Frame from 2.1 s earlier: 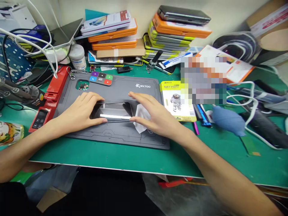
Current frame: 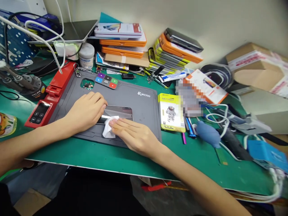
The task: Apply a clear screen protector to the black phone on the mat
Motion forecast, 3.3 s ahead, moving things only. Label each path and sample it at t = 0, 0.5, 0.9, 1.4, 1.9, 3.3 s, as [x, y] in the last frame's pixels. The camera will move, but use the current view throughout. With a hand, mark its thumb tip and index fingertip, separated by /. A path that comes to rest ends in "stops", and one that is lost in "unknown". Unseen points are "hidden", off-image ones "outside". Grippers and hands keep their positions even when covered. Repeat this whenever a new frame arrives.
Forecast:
white cleaning wipe: [110, 127] [116, 125] [114, 125] [104, 118] [125, 119] [100, 109]
left hand: [105, 106]/[105, 107] [105, 107]/[104, 107] [100, 107]/[103, 107] [99, 106]/[104, 106] [101, 103]/[106, 102] [84, 82]/[94, 87]
right hand: [121, 133]/[107, 132] [126, 132]/[114, 130] [124, 133]/[114, 123] [102, 133]/[103, 115] [125, 134]/[125, 114] [94, 130]/[102, 107]

